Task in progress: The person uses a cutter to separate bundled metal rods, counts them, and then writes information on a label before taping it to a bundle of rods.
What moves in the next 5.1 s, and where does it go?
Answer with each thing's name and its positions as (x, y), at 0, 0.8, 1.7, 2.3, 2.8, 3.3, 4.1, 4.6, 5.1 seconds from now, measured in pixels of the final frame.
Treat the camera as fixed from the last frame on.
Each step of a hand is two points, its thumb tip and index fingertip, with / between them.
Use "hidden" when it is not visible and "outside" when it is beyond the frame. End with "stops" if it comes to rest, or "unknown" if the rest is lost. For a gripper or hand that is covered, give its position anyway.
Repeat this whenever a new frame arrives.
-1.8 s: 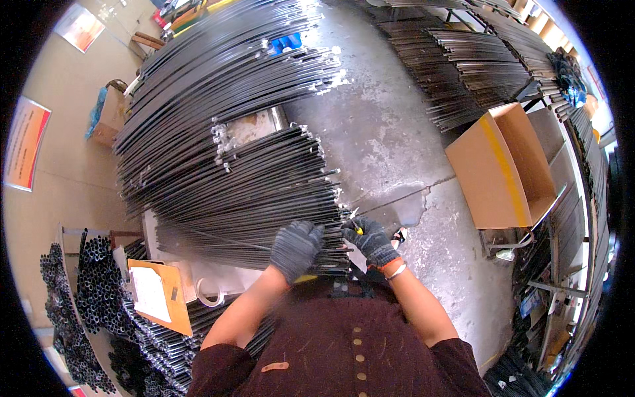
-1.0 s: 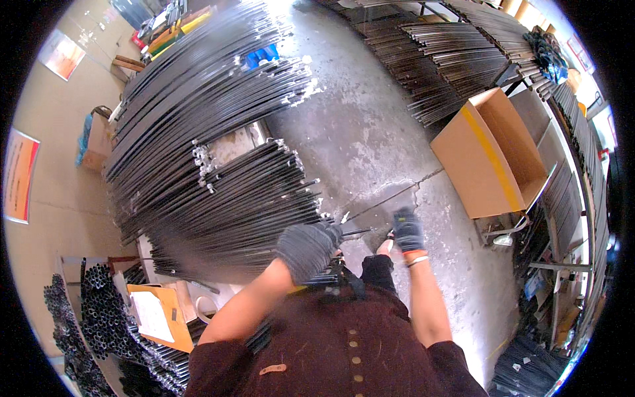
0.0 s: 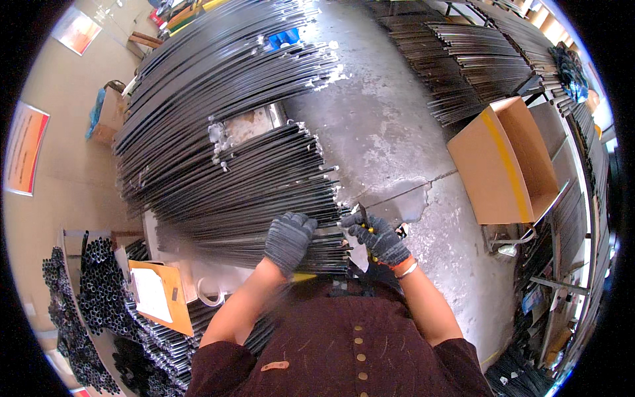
yellow and black utility knife: (369, 231) (410, 216) (362, 238) (378, 224) (413, 228) (399, 221) (367, 234) (369, 224) (389, 230)
thin black rod: (243, 226) (255, 232) hidden hidden hidden hidden hidden hidden hidden
thin black rod: hidden hidden (250, 242) (263, 229) (269, 243) (249, 242) hidden hidden hidden
thin black rod: hidden hidden hidden hidden hidden hidden (246, 225) (256, 227) (258, 231)
left hand: (309, 232)/(312, 222) (334, 236)/(333, 225) (325, 248)/(326, 233) (347, 229)/(349, 217) (347, 242)/(344, 238) (320, 242)/(320, 234) (319, 235)/(325, 221) (331, 227)/(335, 213) (334, 235)/(334, 227)
right hand: (352, 231)/(348, 224) (397, 218)/(400, 219) (348, 245)/(349, 237) (378, 231)/(377, 220) (401, 227)/(402, 225) (382, 220)/(382, 216) (349, 237)/(348, 228) (365, 230)/(369, 222) (376, 237)/(372, 222)

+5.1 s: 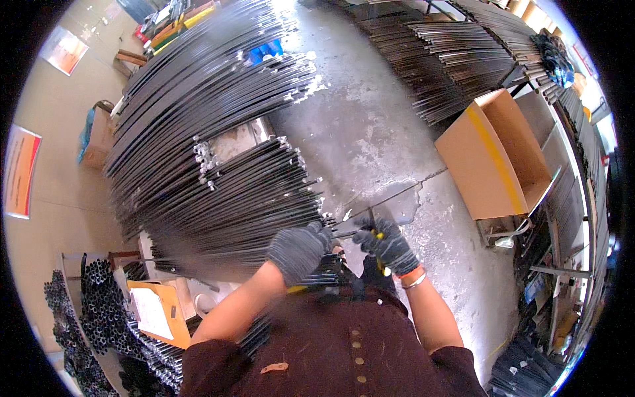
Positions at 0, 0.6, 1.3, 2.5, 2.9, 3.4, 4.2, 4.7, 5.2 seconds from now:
yellow and black utility knife: (379, 236) (351, 220) (367, 224) (354, 230) (365, 232) (407, 230) (345, 217) (359, 226) (372, 235)
thin black rod: hidden (234, 237) (238, 240) (241, 249) hidden hidden hidden hidden hidden
thin black rod: hidden hidden hidden hidden (237, 238) (248, 246) hidden hidden hidden
thin black rod: hidden hidden hidden hidden hidden hidden (230, 234) (242, 238) (241, 250)
left hand: (323, 245)/(322, 238) (303, 245)/(304, 230) (304, 240)/(308, 228) (318, 250)/(317, 241) (307, 239)/(311, 223) (328, 249)/(326, 242) (296, 235)/(298, 222) (312, 238)/(317, 225) (313, 251)/(314, 243)
right hand: (367, 244)/(362, 230) (335, 219)/(335, 212) (352, 226)/(351, 216) (338, 236)/(341, 227) (349, 237)/(348, 223) (390, 221)/(389, 217) (327, 221)/(332, 213) (356, 233)/(358, 224) (353, 233)/(353, 225)

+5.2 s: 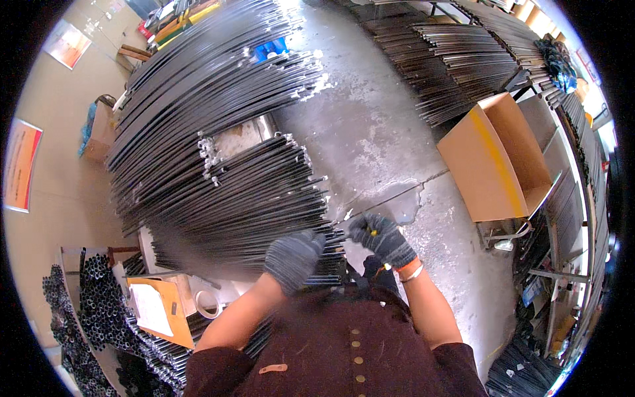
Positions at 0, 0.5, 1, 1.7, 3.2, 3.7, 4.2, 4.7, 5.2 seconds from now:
yellow and black utility knife: (374, 234) (354, 232) (366, 226) (376, 223) (358, 221) (371, 228) (365, 224) (379, 224) (376, 222)
thin black rod: hidden (235, 234) (244, 240) (240, 250) hidden hidden hidden hidden hidden
thin black rod: hidden hidden hidden hidden hidden hidden (245, 228) (250, 238) (253, 239)
left hand: (316, 249)/(316, 242) (306, 244)/(307, 227) (317, 239)/(322, 225) (314, 248)/(311, 230) (323, 226)/(324, 222) (322, 231)/(325, 224) (312, 240)/(317, 219) (312, 236)/(318, 225) (319, 241)/(322, 231)
right hand: (355, 232)/(355, 224) (338, 232)/(342, 224) (362, 231)/(364, 219) (361, 218)/(362, 208) (359, 227)/(359, 217) (358, 222)/(354, 210) (344, 219)/(345, 213) (368, 228)/(370, 223) (370, 233)/(371, 217)

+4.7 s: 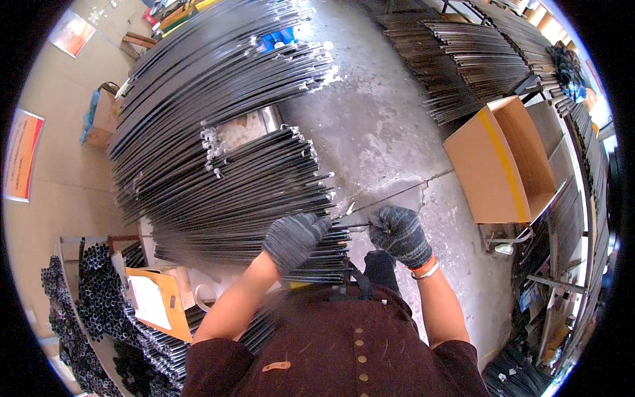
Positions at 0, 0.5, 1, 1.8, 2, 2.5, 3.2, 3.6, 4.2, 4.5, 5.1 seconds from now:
yellow and black utility knife: (385, 224) (381, 221) (397, 236) (406, 264) (413, 261) (386, 238) (373, 239) (357, 227) (397, 216) (361, 221) (360, 222)
thin black rod: hidden hidden hidden hidden hidden hidden (239, 217) (248, 223) (246, 240) (241, 246) hidden
left hand: (316, 233)/(322, 223) (323, 239)/(327, 229) (319, 240)/(321, 231) (304, 224)/(305, 215) (304, 221)/(303, 211) (306, 218)/(306, 214) (303, 222)/(304, 213) (328, 224)/(331, 216) (324, 240)/(324, 236) (320, 242)/(321, 231) (306, 225)/(312, 213)
right hand: (374, 228)/(376, 223) (374, 232)/(376, 215) (384, 231)/(381, 222) (412, 246)/(402, 241) (412, 243)/(401, 241) (377, 251)/(372, 239) (372, 256)/(367, 237) (354, 239)/(357, 225) (377, 217)/(379, 210) (348, 223)/(353, 212) (340, 225)/(341, 217)

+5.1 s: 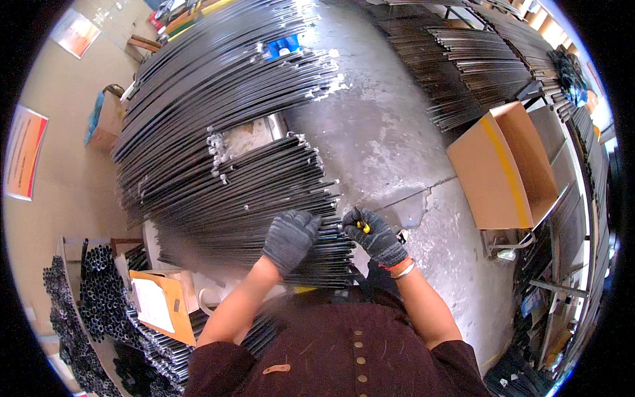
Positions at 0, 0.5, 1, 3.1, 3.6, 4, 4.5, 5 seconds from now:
yellow and black utility knife: (364, 228) (367, 239) (415, 220) (400, 216) (354, 214) (359, 226) (367, 224) (396, 213)
thin black rod: (243, 226) (254, 232) (257, 238) hidden hidden hidden hidden hidden
thin black rod: hidden hidden hidden hidden (239, 215) (245, 219) (257, 232) (249, 241)
left hand: (311, 232)/(316, 220) (331, 233)/(336, 222) (341, 242)/(341, 235) (319, 240)/(320, 230) (302, 215)/(303, 210) (313, 222)/(317, 212) (338, 234)/(340, 224) (322, 241)/(323, 231)
right hand: (344, 232)/(345, 224) (361, 239)/(362, 229) (399, 224)/(399, 220) (379, 218)/(379, 217) (337, 213)/(338, 210) (356, 230)/(355, 220) (376, 226)/(376, 217) (372, 214)/(374, 208)

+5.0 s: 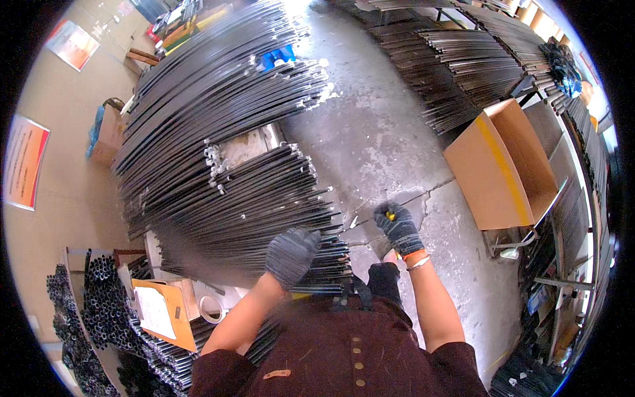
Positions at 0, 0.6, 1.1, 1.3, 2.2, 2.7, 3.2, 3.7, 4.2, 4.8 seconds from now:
yellow and black utility knife: (391, 216) (356, 222) (360, 230) (362, 229) (369, 228) (350, 210) (369, 213) (371, 222) (402, 224) (392, 242)
thin black rod: hidden (239, 229) (249, 231) (253, 233) (241, 243) hidden hidden hidden hidden hidden
thin black rod: hidden hidden hidden hidden hidden (237, 224) (242, 226) (248, 236) (245, 240) hidden
left hand: (317, 246)/(317, 237) (305, 231)/(310, 222) (322, 225)/(330, 212) (326, 230)/(331, 219) (311, 236)/(316, 224) (306, 229)/(307, 213) (307, 226)/(312, 214) (329, 235)/(328, 229) (322, 240)/(321, 232) (299, 212)/(299, 206)
right hand: (367, 219)/(368, 213) (340, 218)/(344, 203) (357, 242)/(357, 227) (361, 233)/(363, 225) (354, 226)/(354, 222) (332, 213)/(336, 211) (358, 217)/(360, 212) (376, 229)/(374, 219) (385, 211)/(386, 211) (384, 218)/(378, 224)

